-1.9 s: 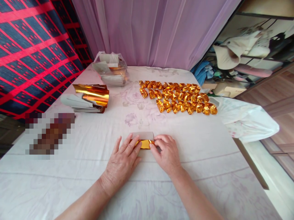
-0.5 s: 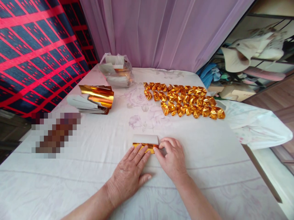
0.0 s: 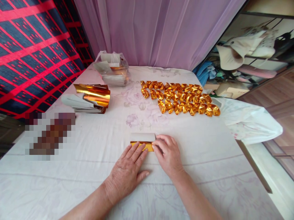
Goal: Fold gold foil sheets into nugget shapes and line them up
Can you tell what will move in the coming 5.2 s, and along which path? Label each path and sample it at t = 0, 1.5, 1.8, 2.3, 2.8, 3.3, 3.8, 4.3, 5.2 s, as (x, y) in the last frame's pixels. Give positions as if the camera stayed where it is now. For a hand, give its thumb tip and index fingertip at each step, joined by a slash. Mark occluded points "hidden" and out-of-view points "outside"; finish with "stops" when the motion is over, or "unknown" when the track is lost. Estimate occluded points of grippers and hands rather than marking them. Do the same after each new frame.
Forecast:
left hand: (148, 172)/(148, 151) (149, 169)/(148, 150) (149, 169)/(149, 150) (145, 168)/(145, 150) (133, 170)/(135, 150) (129, 163)/(128, 148) (139, 165)/(139, 145) (138, 163)/(138, 145) (136, 160)/(140, 147)
right hand: (155, 144)/(153, 145) (151, 157)/(148, 144) (150, 159)/(149, 143) (147, 162)/(150, 142) stops

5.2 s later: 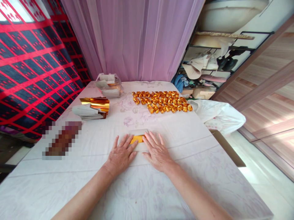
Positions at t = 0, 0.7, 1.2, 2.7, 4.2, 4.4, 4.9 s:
left hand: (135, 152)/(137, 142) (135, 150)/(137, 141) (135, 150)/(136, 140) (133, 143)/(134, 145) stops
right hand: (143, 151)/(143, 137) (147, 149)/(146, 137) (145, 150)/(143, 140) (138, 144)/(137, 145) (140, 141)/(141, 146) stops

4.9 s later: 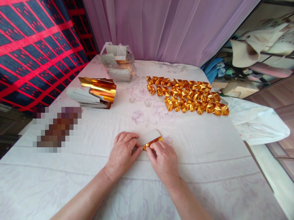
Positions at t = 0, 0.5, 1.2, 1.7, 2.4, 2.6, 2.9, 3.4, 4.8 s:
right hand: (149, 145)/(151, 152) (149, 145)/(151, 152) (149, 145)/(151, 152) (148, 145)/(151, 152) (149, 146)/(150, 150) (151, 147)/(150, 151) (151, 148)/(150, 152) (151, 148)/(150, 152) (156, 150)/(152, 150)

